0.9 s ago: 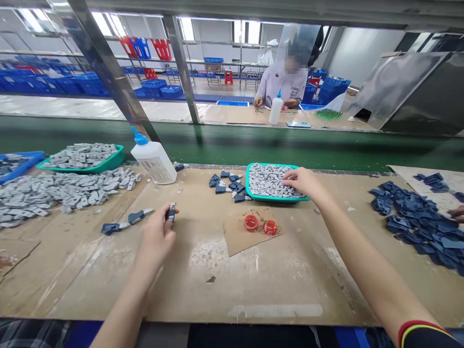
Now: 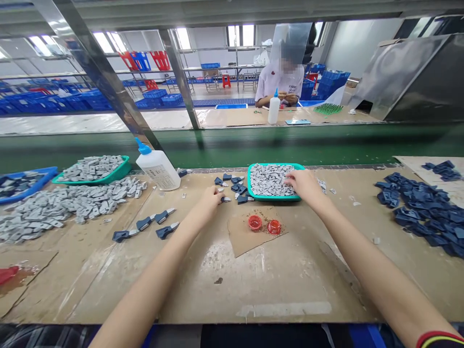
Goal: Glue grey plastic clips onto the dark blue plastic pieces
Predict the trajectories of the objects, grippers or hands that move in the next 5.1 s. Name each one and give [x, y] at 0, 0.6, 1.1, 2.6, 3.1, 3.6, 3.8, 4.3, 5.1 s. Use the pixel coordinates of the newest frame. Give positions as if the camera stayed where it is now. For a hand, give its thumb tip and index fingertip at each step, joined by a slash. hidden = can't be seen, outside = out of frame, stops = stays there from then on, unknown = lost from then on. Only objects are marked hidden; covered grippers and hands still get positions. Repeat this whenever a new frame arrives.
dark blue plastic piece: [221, 199] [216, 216] [218, 231] [253, 230] [197, 223] [163, 219] stops
dark blue plastic piece: [218, 181] [218, 181] [218, 181] [218, 181] [218, 181] [216, 194] [219, 195] [227, 224] [263, 238]
small grey plastic clip: hidden [284, 221] [281, 224] [263, 238] hidden hidden hidden hidden hidden
small grey plastic clip: hidden hidden hidden hidden hidden [286, 196] [288, 216] [281, 224] [275, 235]
right hand: [287, 179]/[285, 181] [282, 219]/[285, 223] [279, 222]/[283, 226] [267, 230]/[274, 238] [278, 184]/[285, 184] [285, 194]/[290, 199] [288, 214]/[290, 218] [281, 221]/[285, 226] [276, 232]/[281, 239]

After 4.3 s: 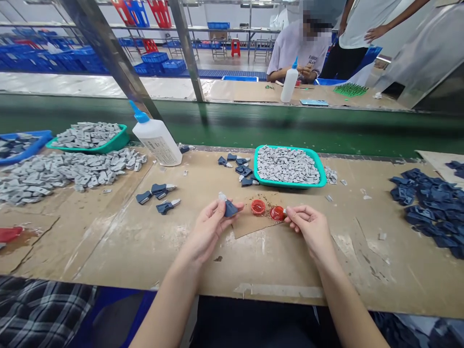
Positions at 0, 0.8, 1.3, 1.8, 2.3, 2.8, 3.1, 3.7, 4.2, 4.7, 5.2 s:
dark blue plastic piece: [230, 208] [270, 226] [276, 229] [269, 227] [223, 199] [192, 187] [175, 180] stops
dark blue plastic piece: [222, 161] [222, 161] [222, 161] [222, 161] [222, 161] [222, 161] [222, 161] [219, 175] [231, 207] [259, 222] [270, 230]
small grey plastic clip: [285, 211] [279, 223] [284, 229] [276, 229] hidden hidden hidden hidden hidden hidden hidden
small grey plastic clip: hidden hidden hidden hidden hidden hidden [293, 193] [284, 211] [285, 210] [272, 225] [274, 231]
left hand: [227, 200]/[234, 202] [273, 229]/[267, 219] [280, 232]/[276, 221] [272, 230]/[274, 220] [229, 205]/[222, 186] [170, 194]/[183, 166] [208, 171]/[219, 161] [218, 172]/[217, 166] [238, 212]/[231, 202] [268, 229]/[259, 213] [270, 235]/[269, 215]
right hand: [286, 208]/[288, 213] [282, 220]/[285, 228] [282, 226]/[291, 231] [275, 224]/[279, 232] [281, 178]/[280, 184] [291, 166]/[292, 169] [296, 191]/[295, 194] [286, 209]/[285, 210] [287, 207]/[287, 210] [274, 222]/[274, 225] [274, 227]/[271, 225]

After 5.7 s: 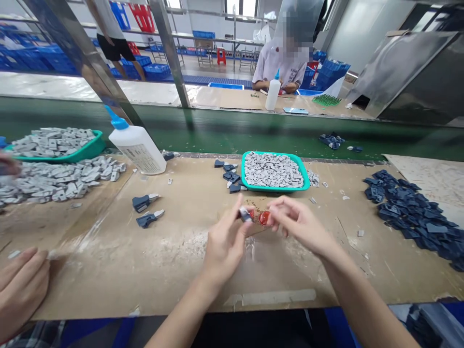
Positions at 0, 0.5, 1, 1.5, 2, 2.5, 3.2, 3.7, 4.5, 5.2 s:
dark blue plastic piece: [245, 215] [208, 202] [169, 189] [169, 189] [169, 189] [169, 189] [169, 189] [169, 189] hidden hidden
dark blue plastic piece: [219, 163] [219, 163] [222, 162] [203, 169] [215, 206] [225, 221] [228, 231] [255, 232] [256, 239] [185, 186]
small grey plastic clip: hidden hidden hidden [284, 164] [300, 187] [278, 218] [272, 216] [266, 232] [263, 240] hidden
left hand: [245, 223]/[241, 195] [159, 198]/[172, 181] [214, 165]/[223, 159] [206, 175]/[205, 167] [217, 211]/[215, 200] [228, 226]/[224, 214] [238, 238]/[217, 235] [264, 240]/[247, 234] [262, 247]/[247, 247] [190, 202]/[176, 175]
right hand: [273, 205]/[271, 207] [277, 176]/[282, 172] [268, 167]/[272, 162] [283, 163]/[285, 169] [301, 181]/[301, 191] [279, 215]/[277, 219] [274, 213]/[275, 217] [268, 228]/[270, 233] [259, 235]/[263, 239] [269, 167]/[269, 168]

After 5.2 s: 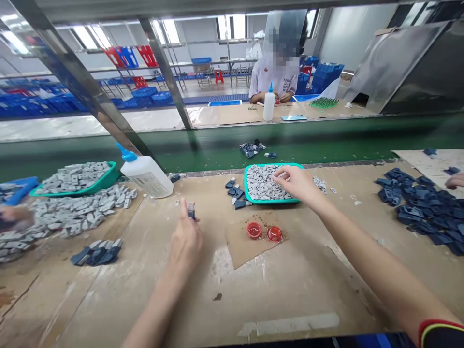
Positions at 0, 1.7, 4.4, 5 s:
bunch of dark blue plastic pieces: [252, 149] [224, 158] [230, 187] [230, 187]
small grey plastic clip: hidden hidden [300, 209] [285, 232]
left hand: [198, 224]/[183, 199] [225, 166]/[223, 159] [209, 195]/[203, 185] [198, 209]/[198, 202]
right hand: [273, 180]/[273, 181] [235, 166]/[224, 163] [304, 208]/[303, 205] [288, 230]/[287, 232]

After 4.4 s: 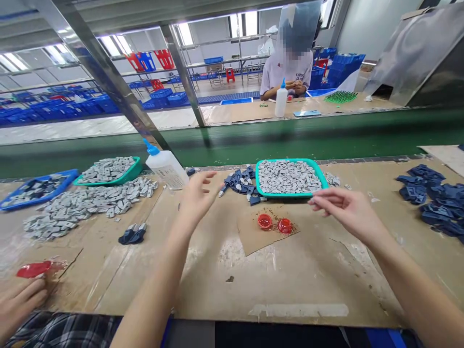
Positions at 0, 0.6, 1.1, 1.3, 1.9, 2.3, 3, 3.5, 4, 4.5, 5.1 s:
dark blue plastic piece: hidden [215, 196] [243, 227] [249, 232] [258, 230] [266, 232] [276, 239] [191, 215] [187, 197] stops
dark blue plastic piece: hidden hidden hidden hidden hidden hidden hidden hidden hidden [227, 184] [237, 211]
small grey plastic clip: [310, 201] [294, 223] [291, 223] [293, 220] [290, 223] [293, 227] [281, 242] hidden hidden hidden hidden
left hand: [222, 186]/[217, 177] [212, 197]/[212, 192] [237, 225]/[237, 222] [246, 226]/[250, 221] [258, 232]/[256, 226] [267, 234]/[263, 225] [278, 246]/[275, 222] [192, 225]/[192, 202] [217, 191]/[229, 181] [227, 189]/[228, 182] [235, 213]/[234, 208]
right hand: [314, 199]/[313, 198] [297, 221]/[297, 223] [291, 221]/[294, 226] [294, 221]/[296, 226] [290, 222]/[294, 227] [294, 227]/[298, 233] [276, 241]/[283, 238] [290, 177]/[292, 178] [288, 172]/[287, 177] [290, 217]/[292, 223] [290, 217]/[294, 223]

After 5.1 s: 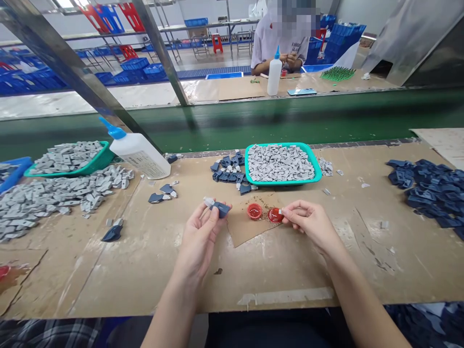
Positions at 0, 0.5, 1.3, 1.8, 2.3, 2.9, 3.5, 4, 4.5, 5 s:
dark blue plastic piece: [220, 208] [256, 223] [256, 229] [193, 215] [155, 193] [154, 213] stops
dark blue plastic piece: hidden hidden hidden hidden hidden [207, 183] [224, 218] [235, 222] [261, 226] [258, 224]
small grey plastic clip: [281, 212] [272, 223] [264, 231] [200, 220] hidden hidden hidden hidden hidden hidden
small grey plastic clip: hidden hidden hidden hidden hidden [289, 192] [281, 211] [282, 213] [271, 227] [264, 229]
left hand: [219, 208]/[219, 201] [259, 229]/[250, 218] [258, 233]/[252, 219] [194, 217]/[191, 201] [171, 206]/[176, 187] [208, 188]/[210, 178] [226, 221]/[228, 214] [238, 226]/[234, 218] [264, 233]/[257, 221] [268, 235]/[260, 213]
right hand: [280, 209]/[284, 214] [272, 220]/[278, 226] [265, 215]/[271, 209] [283, 163]/[282, 161] [272, 166]/[273, 168] [289, 187]/[288, 189] [282, 210]/[284, 213] [284, 212]/[285, 214] [273, 225]/[277, 229] [261, 228]/[269, 227]

